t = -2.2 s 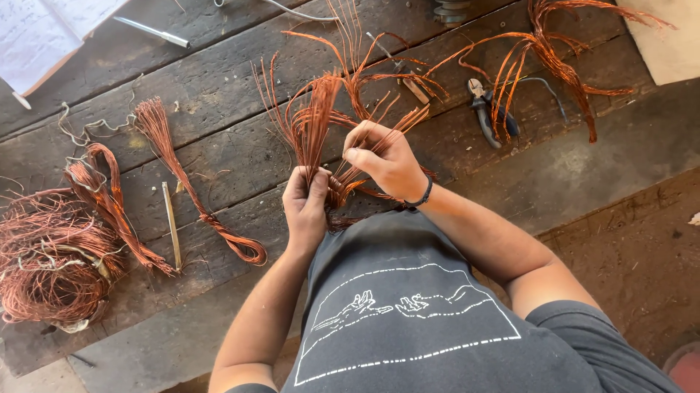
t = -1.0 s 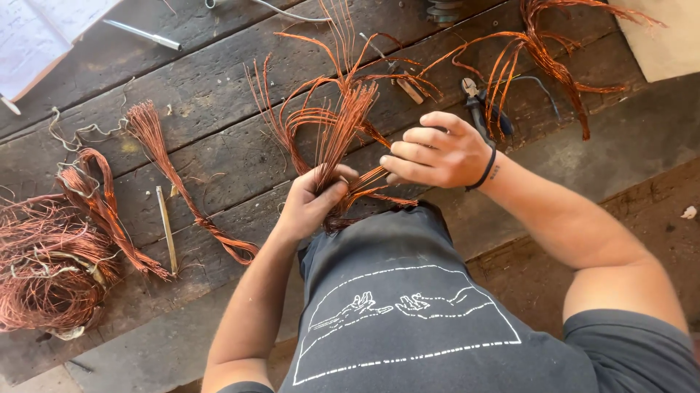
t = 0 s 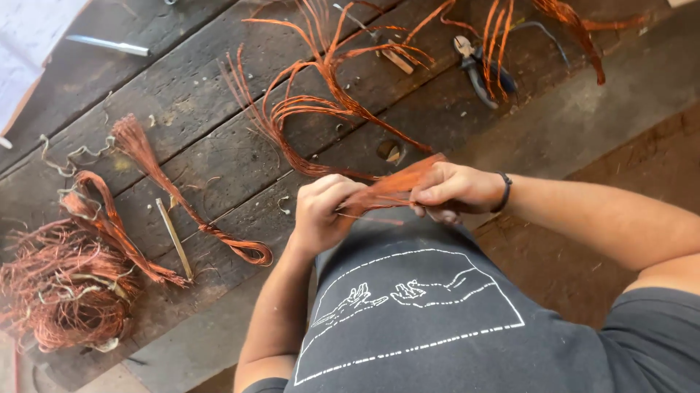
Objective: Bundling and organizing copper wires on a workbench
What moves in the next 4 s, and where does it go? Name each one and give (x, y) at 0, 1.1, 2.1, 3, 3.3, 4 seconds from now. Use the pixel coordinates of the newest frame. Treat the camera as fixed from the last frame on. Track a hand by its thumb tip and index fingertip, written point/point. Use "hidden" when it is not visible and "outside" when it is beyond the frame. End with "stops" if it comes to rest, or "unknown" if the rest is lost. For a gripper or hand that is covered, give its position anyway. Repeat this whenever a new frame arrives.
fanned copper wire bundle with twisted branches: (377, 194) (354, 184) (324, 193) (307, 173) (315, 155) (324, 164)
left hand: (368, 196)/(369, 193) (356, 191)/(356, 188) (319, 213)/(329, 194) (315, 173)/(311, 163) (315, 156)/(314, 148) (326, 168)/(325, 161)
right hand: (419, 200)/(422, 218) (430, 167)/(427, 182) (389, 162)/(393, 176) (312, 156)/(308, 154) (312, 136)/(315, 139) (332, 148)/(335, 149)

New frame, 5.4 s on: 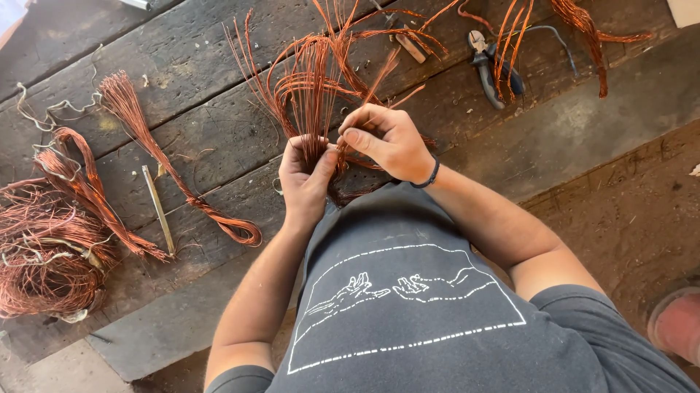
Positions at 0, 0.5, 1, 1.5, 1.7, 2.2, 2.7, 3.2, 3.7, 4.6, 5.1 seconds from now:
fanned copper wire bundle with twisted branches: (326, 142) (325, 140) (326, 143) (324, 146) (325, 146) (325, 147) (328, 147) (327, 147) (328, 148) (326, 146) (339, 149)
left hand: (335, 150)/(324, 142) (330, 148)/(320, 142) (331, 148)/(321, 142) (332, 154)/(328, 145) (334, 156)/(330, 147) (330, 152)/(330, 145) (339, 157)/(335, 149) (337, 155)/(337, 147) (329, 151)/(333, 146) (332, 150)/(327, 145) (361, 165)/(358, 160)
right hand: (345, 132)/(341, 128) (336, 146)/(334, 136) (357, 130)/(354, 136) (341, 136)/(333, 114) (336, 133)/(331, 121) (359, 117)/(348, 130) (341, 129)/(341, 122) (345, 125)/(341, 122) (367, 115)/(356, 119) (358, 126)/(351, 132) (367, 125)/(369, 139)

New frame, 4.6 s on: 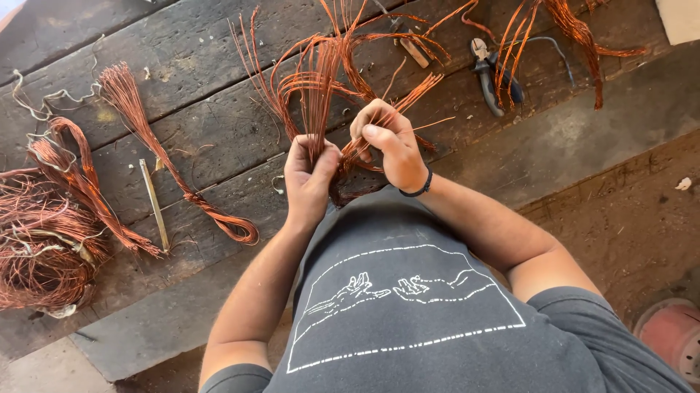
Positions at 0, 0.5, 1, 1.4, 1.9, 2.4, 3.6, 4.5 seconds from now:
fanned copper wire bundle with twisted branches: (330, 145) (343, 148) (350, 147) (390, 175) (369, 154) (373, 149) (362, 154) (350, 177)
left hand: (335, 149)/(331, 145) (363, 166)/(361, 160) (366, 164)/(367, 164) (387, 186)/(381, 179) (374, 166)/(369, 168) (373, 164)/(369, 163) (359, 164)/(356, 171) (357, 183)/(372, 166)
right hand: (363, 126)/(356, 131) (373, 124)/(374, 139) (397, 154)/(384, 155) (407, 191)/(418, 209) (414, 175)/(417, 179) (440, 169)/(438, 166) (444, 168)/(442, 200) (372, 160)/(367, 168)

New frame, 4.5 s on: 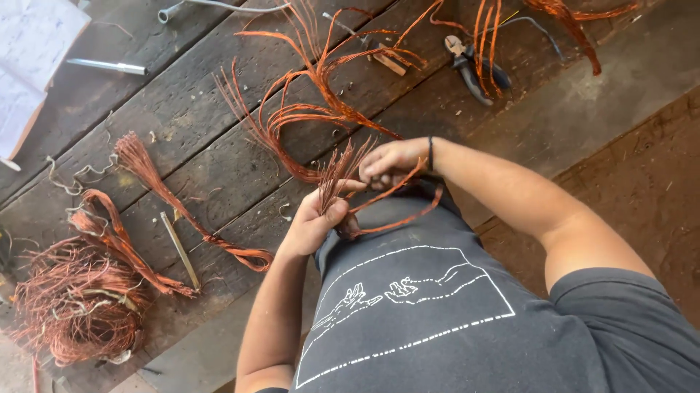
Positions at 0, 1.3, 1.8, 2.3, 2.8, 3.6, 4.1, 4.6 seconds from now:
fanned copper wire bundle with twisted branches: (345, 196) (310, 176) (307, 182) (313, 175) stops
left hand: (346, 204)/(360, 184) (320, 187)/(318, 179) (312, 187)/(311, 175) (317, 186)/(319, 176) (320, 188)/(322, 181) stops
right hand: (365, 174)/(363, 183) (328, 173)/(322, 164) (329, 179)/(335, 163) (315, 175)/(312, 171) (319, 174)/(320, 176) (334, 175)/(327, 158) (323, 174)/(325, 176) (325, 170)/(321, 162)

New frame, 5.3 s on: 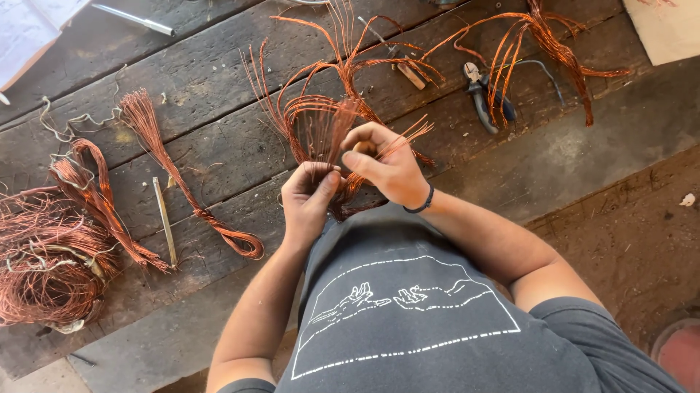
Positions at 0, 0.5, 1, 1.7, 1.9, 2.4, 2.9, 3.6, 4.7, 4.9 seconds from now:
fanned copper wire bundle with twisted branches: (332, 165) (331, 166) (341, 162) (360, 165) (390, 183) (377, 178) (371, 177) (366, 177) (339, 185) (341, 177)
left hand: (339, 174)/(338, 170) (329, 170)/(336, 169) (344, 169)/(350, 165) (364, 174)/(367, 168) (386, 194)/(381, 191) (378, 189)/(376, 187) (368, 186)/(368, 186) (373, 185)/(372, 184) (329, 183)/(342, 184) (336, 174)/(346, 168)
right hand: (345, 162)/(344, 148) (346, 158)/(344, 156) (352, 151)/(350, 158) (398, 149)/(404, 146) (421, 206)/(418, 216) (415, 193)/(427, 190) (421, 190)/(432, 181) (440, 175)/(440, 195) (371, 124)/(364, 127) (402, 108)/(397, 89)

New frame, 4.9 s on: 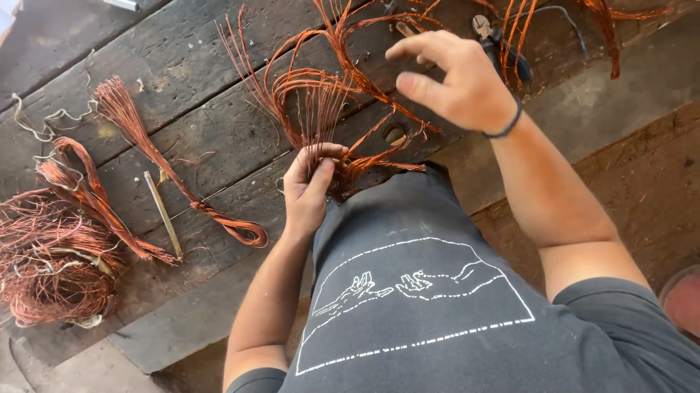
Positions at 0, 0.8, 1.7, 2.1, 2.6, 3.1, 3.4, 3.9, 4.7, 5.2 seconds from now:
fanned copper wire bundle with twisted branches: (335, 162) (320, 156) (317, 151) (316, 155) (313, 155) (313, 156) (320, 157) stops
left hand: (329, 159)/(340, 151) (320, 155)/(318, 149) (314, 150)/(315, 146) (322, 151)/(323, 148) (313, 151)/(317, 144) (315, 151)/(318, 145) (324, 155)/(326, 149) (321, 154)/(328, 149) (312, 153)/(320, 147) (320, 156)/(329, 151)
right hand: (398, 81)/(391, 57) (319, 141)/(317, 140) (315, 129)/(312, 124) (323, 133)/(314, 111) (322, 127)/(315, 126) (337, 127)/(325, 115) (319, 140)/(313, 120) (316, 137)/(313, 128) (326, 138)/(323, 125) (315, 140)/(312, 133)

